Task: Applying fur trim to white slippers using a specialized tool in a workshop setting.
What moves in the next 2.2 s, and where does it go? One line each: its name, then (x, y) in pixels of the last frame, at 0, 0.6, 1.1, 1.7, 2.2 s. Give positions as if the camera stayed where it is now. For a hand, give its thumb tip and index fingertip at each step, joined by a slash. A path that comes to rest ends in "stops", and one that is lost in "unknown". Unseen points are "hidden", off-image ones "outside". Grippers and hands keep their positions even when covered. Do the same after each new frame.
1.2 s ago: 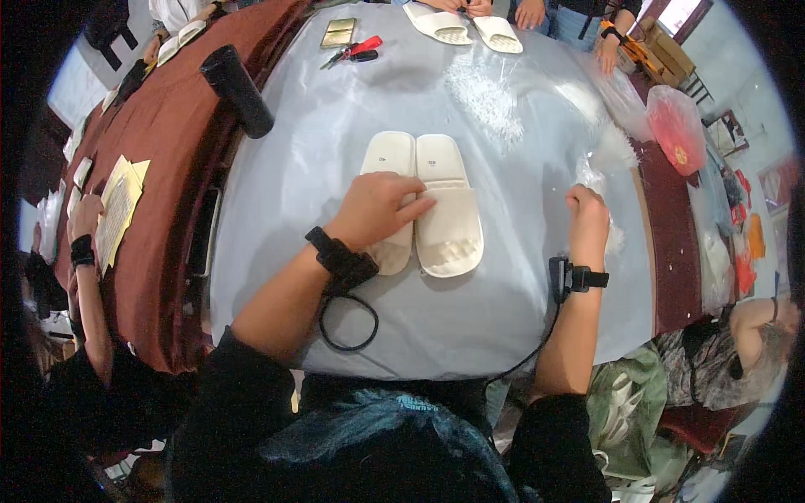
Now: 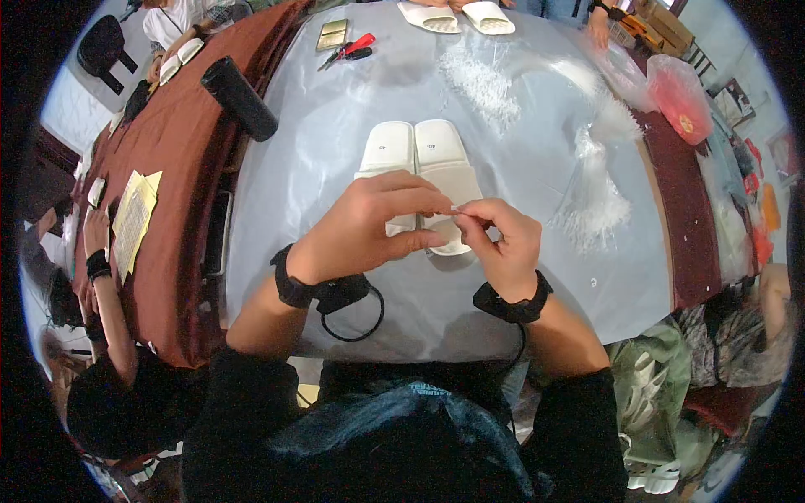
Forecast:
thin clear plastic tag fastener: (454, 210) (396, 244) (266, 250) (375, 234) (384, 229)
left hand: (436, 243)/(448, 211) (371, 232)/(373, 235) (226, 216)/(235, 223) (367, 243)/(366, 246) (374, 235)/(370, 235)
right hand: (458, 218)/(463, 211) (413, 263)/(421, 252) (409, 298)/(406, 291) (409, 319)/(410, 313) (411, 289)/(419, 283)

